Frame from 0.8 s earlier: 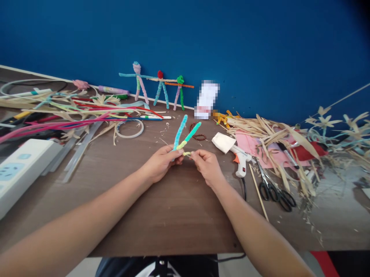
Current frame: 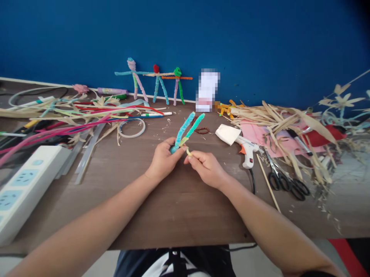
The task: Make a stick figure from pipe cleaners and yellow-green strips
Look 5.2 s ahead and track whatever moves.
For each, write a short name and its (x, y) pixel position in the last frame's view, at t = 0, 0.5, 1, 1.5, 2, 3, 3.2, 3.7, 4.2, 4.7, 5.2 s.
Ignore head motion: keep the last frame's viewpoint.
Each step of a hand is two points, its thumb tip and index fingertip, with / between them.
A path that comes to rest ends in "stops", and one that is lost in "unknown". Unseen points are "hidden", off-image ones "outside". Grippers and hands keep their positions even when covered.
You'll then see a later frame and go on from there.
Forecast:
left hand: (186, 148)/(185, 148) (192, 155)/(188, 151) (187, 147)/(184, 144) (189, 151)/(187, 148) (186, 148)/(183, 145) (189, 152)/(183, 147) (189, 150)/(183, 146) (189, 149)/(183, 145) (190, 152)/(183, 146) (189, 150)/(181, 144) (189, 149)/(184, 144)
right hand: (190, 157)/(185, 165) (197, 147)/(198, 155) (188, 161)/(189, 169) (199, 145)/(198, 151) (188, 161)/(183, 165) (195, 151)/(197, 162) (192, 155)/(194, 166) (188, 161)/(185, 170) (199, 146)/(198, 154) (191, 157)/(192, 168) (192, 157)/(190, 167)

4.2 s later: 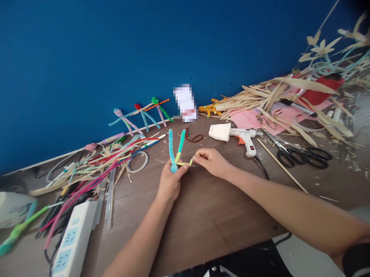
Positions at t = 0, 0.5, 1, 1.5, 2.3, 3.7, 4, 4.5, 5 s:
left hand: (188, 166)/(181, 162) (186, 164)/(179, 162) (186, 163)/(180, 160) (188, 166)/(178, 161) (188, 164)/(178, 158) (177, 163)/(182, 159) (178, 164)/(183, 159) (187, 163)/(186, 161) (185, 165)/(184, 165)
right hand: (193, 157)/(197, 164) (192, 169)/(197, 179) (191, 170)/(193, 180) (194, 159)/(198, 169) (191, 174)/(193, 184) (192, 164)/(195, 166) (191, 164)/(196, 167) (189, 165)/(194, 167) (191, 168)/(194, 169)

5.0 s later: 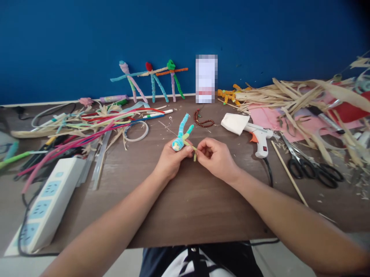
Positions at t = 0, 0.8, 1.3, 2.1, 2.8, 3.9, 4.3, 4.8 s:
blue and yellow-green pipe cleaner figure: (182, 138) (178, 138) (172, 134) (179, 137) (174, 136) (175, 134) (178, 136) (179, 135)
left hand: (192, 146)/(190, 147) (191, 145)/(190, 145) (186, 141)/(185, 141) (192, 146)/(189, 145) (188, 143)/(183, 142) (189, 144)/(185, 142) (191, 148)/(188, 146) (192, 145)/(189, 142)
right hand: (197, 152)/(199, 154) (195, 149)/(196, 151) (198, 151)/(194, 143) (196, 147)/(200, 148) (191, 149)/(196, 156) (196, 150)/(195, 149) (197, 145)/(202, 152) (198, 145)/(202, 153)

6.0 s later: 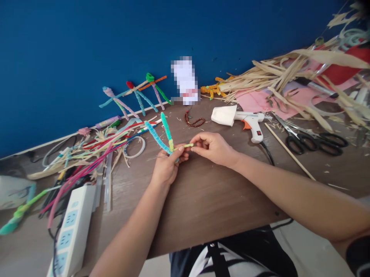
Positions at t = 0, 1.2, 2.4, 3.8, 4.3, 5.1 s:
left hand: (185, 148)/(186, 146) (185, 149)/(182, 147) (181, 148)/(179, 146) (183, 152)/(185, 150) (179, 147)/(177, 147) (181, 151)/(181, 149)

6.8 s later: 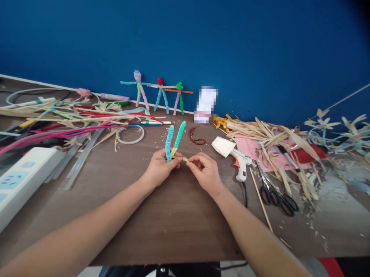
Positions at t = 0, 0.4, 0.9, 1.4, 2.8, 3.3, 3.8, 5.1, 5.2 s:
white hot glue gun: (242, 161) (242, 161) (242, 161) (242, 161) (258, 164) (282, 177) (265, 171) (217, 160) (217, 160)
flattened white paper cup: (224, 146) (224, 146) (224, 146) (224, 146) (235, 150) (261, 161) (245, 157) (186, 205) (186, 205)
left hand: (182, 158)/(181, 157) (182, 157)/(179, 155) (183, 158)/(181, 157) (184, 161)/(184, 160) (181, 152)/(181, 147) stops
right hand: (189, 163)/(189, 163) (187, 164)/(188, 161) (188, 163)/(188, 164) (189, 162)/(191, 166) (252, 170)/(253, 176) (270, 178)/(273, 178) (259, 180)/(261, 180) (214, 174)/(214, 170) (214, 175)/(214, 170)

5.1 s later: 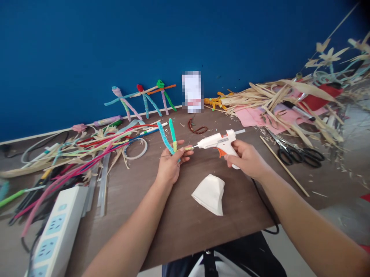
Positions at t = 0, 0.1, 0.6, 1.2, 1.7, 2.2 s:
white hot glue gun: (223, 142) (223, 141) (267, 156) (255, 167) (272, 138) (256, 132)
flattened white paper cup: (209, 194) (209, 194) (209, 194) (221, 152) (241, 126) (235, 125)
right hand: (224, 156)/(223, 152) (224, 157)/(223, 152) (271, 175)/(260, 170) (259, 183)/(254, 172) (262, 148)/(265, 145) (259, 136)/(258, 141)

